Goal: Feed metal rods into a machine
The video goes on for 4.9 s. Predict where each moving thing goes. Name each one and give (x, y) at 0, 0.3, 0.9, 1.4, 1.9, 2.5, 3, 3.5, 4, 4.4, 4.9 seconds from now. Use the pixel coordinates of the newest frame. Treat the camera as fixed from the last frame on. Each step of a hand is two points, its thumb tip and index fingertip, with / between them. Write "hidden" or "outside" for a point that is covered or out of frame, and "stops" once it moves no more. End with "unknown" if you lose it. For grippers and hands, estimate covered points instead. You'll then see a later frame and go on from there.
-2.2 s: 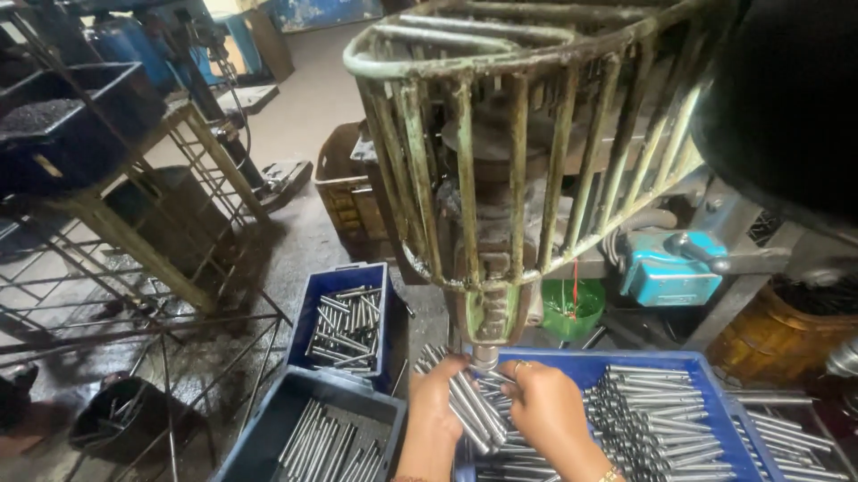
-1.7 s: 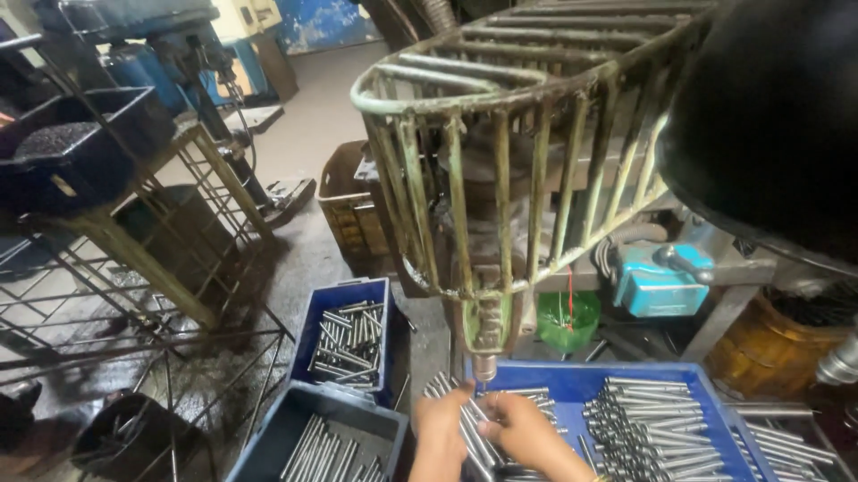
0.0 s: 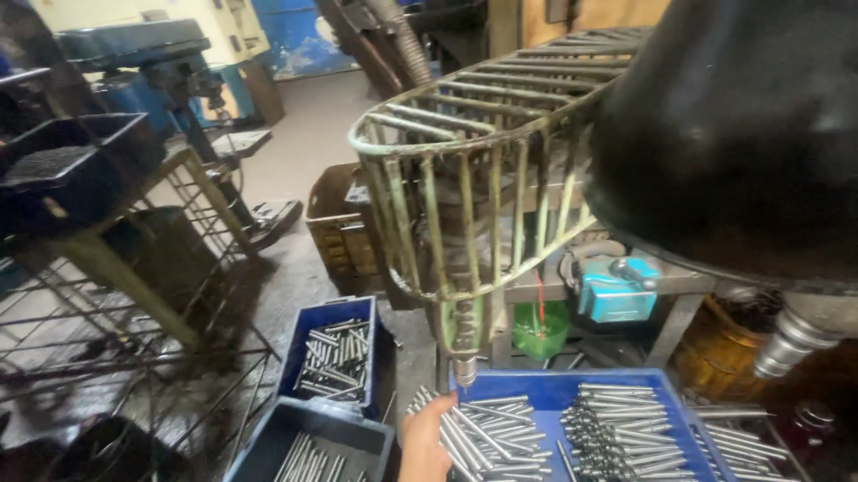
bundle of steel rods: (453, 439) (443, 434) (442, 425) (446, 423) (445, 421) (446, 418) (437, 416) (435, 425) stops
left hand: (455, 396)/(441, 398) (445, 392)/(428, 406) (445, 391)/(443, 393) (446, 386)/(446, 391) (448, 386)/(441, 389) (448, 381)/(444, 387) (440, 383)/(437, 384) (431, 394)/(413, 396) (448, 384)/(439, 384) (445, 387)/(439, 378) (442, 388)/(432, 380)

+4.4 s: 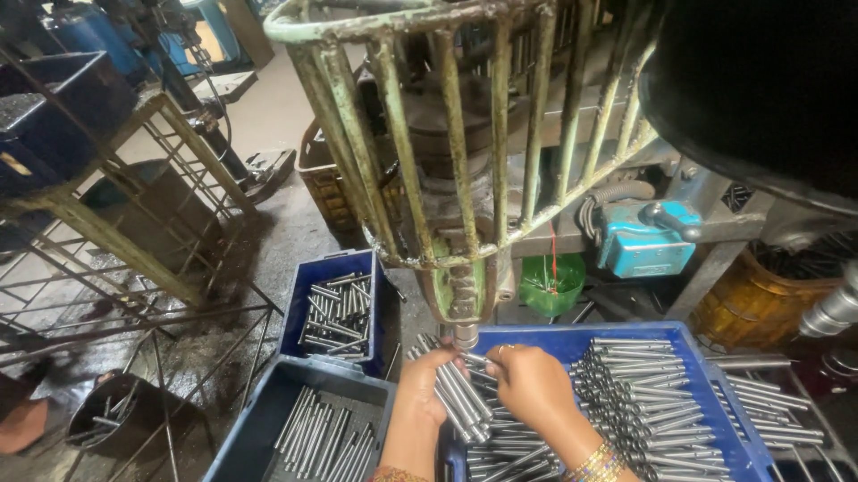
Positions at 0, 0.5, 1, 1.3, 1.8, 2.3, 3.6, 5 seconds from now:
left hand: (460, 351)/(452, 342) (456, 353)/(445, 344) (450, 348)/(431, 348) (448, 343)/(436, 342) (461, 366)/(454, 354) (461, 357)/(454, 354) (453, 350)/(424, 350) (460, 356)/(451, 353)
right hand: (497, 369)/(493, 370) (484, 377)/(482, 359) (502, 379)/(484, 371) (512, 379)/(482, 360) (480, 365)/(483, 343) (501, 372)/(489, 371) (499, 377)/(485, 361) (497, 374)/(493, 393)

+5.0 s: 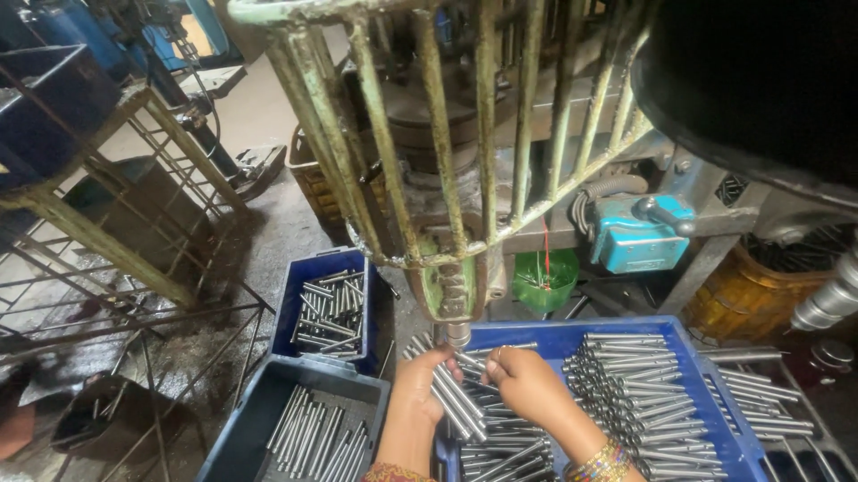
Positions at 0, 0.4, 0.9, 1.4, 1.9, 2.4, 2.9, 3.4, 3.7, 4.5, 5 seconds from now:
right hand: (492, 366)/(488, 385) (490, 378)/(486, 367) (496, 384)/(469, 355) (525, 395)/(515, 398) (493, 374)/(491, 379) (501, 368)/(492, 384) (481, 377)/(474, 363) (487, 373)/(481, 369) (488, 375)/(484, 374) (500, 373)/(480, 359) (483, 380)/(465, 382)

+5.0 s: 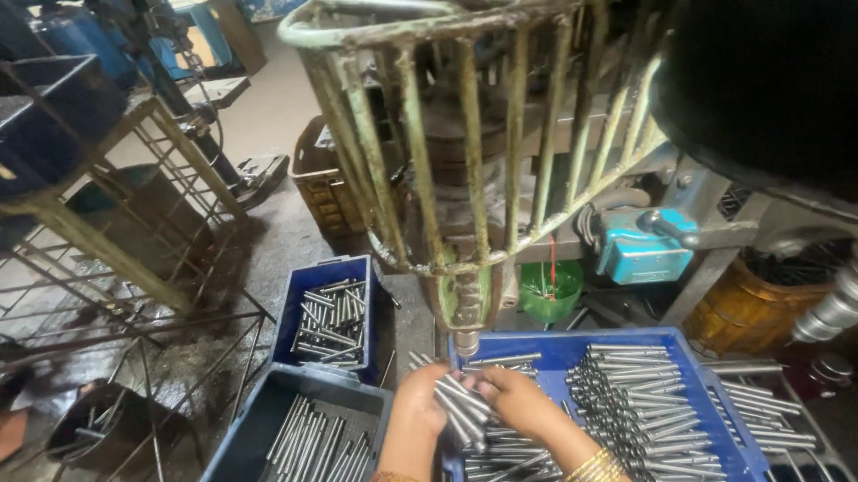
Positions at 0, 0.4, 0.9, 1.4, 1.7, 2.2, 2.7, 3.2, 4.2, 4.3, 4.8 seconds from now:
left hand: (455, 368)/(453, 366) (457, 360)/(459, 363) (462, 359)/(438, 359) (463, 372)/(426, 370) (458, 356)/(437, 357) (455, 366)/(451, 355) (455, 376)/(430, 364) (456, 351)/(447, 358) (458, 366)/(443, 360) (457, 368)/(441, 357) (457, 355)/(447, 354)
right hand: (484, 387)/(467, 389) (497, 386)/(498, 399) (500, 381)/(496, 386) (495, 389)/(498, 397) (489, 381)/(488, 378) (489, 379)/(487, 369) (505, 392)/(477, 362) (510, 388)/(492, 377) (496, 378)/(492, 397) (494, 374)/(500, 398) (497, 376)/(495, 383)

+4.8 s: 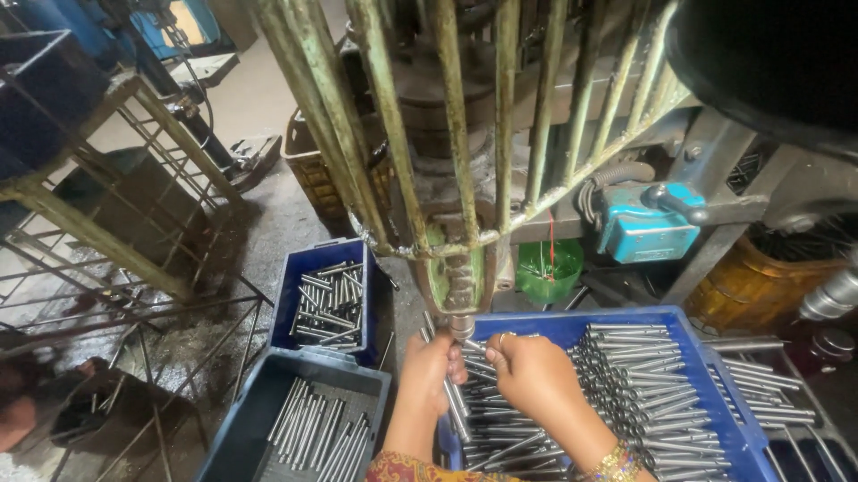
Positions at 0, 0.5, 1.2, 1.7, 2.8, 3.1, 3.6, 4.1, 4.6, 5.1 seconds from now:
steel rod: hidden hidden hidden (463, 347) (471, 350) (471, 355) (472, 368) hidden hidden hidden
left hand: (456, 333)/(446, 332) (450, 329)/(442, 337) (444, 315)/(437, 338) (452, 352)/(446, 345) (451, 329)/(444, 340) (451, 333)/(448, 342) (435, 348)/(435, 341) (448, 347)/(444, 340) stops
right hand: (496, 353)/(494, 361) (481, 355)/(483, 353) (501, 360)/(485, 356) (503, 373)/(472, 350) (484, 363)/(478, 355) (499, 371)/(470, 349) (517, 379)/(499, 381) (491, 364)/(495, 367) (496, 361)/(491, 364) (498, 362)/(495, 371)

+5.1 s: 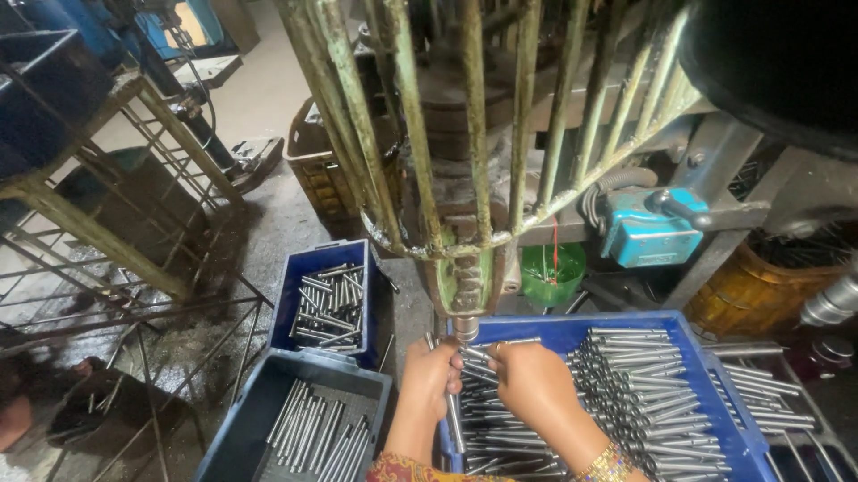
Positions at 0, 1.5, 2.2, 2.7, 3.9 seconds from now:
left hand: (455, 349)/(454, 343) (456, 352)/(454, 339) (462, 342)/(451, 346) (453, 333)/(456, 335) (442, 335)/(446, 329)
right hand: (501, 365)/(498, 373) (494, 371)/(476, 367) (498, 364)/(512, 382) (481, 362)/(488, 365) (512, 385)/(491, 373)

